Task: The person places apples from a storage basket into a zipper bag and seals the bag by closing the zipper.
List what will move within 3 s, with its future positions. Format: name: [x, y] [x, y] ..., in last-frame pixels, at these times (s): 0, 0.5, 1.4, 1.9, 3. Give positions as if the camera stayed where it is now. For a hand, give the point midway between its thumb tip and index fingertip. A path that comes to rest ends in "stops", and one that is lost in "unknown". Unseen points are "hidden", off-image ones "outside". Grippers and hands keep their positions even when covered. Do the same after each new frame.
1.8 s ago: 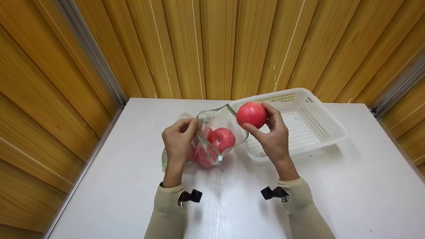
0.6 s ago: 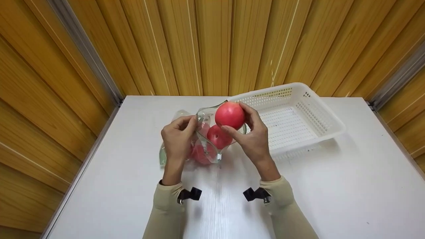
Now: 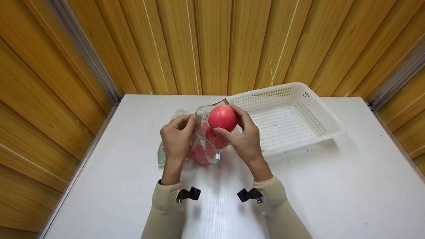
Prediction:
red apple: [222, 119] [209, 126] [202, 127] [202, 127] hidden
right hand: [226, 120] [213, 126] [237, 118] [236, 118] [218, 102]

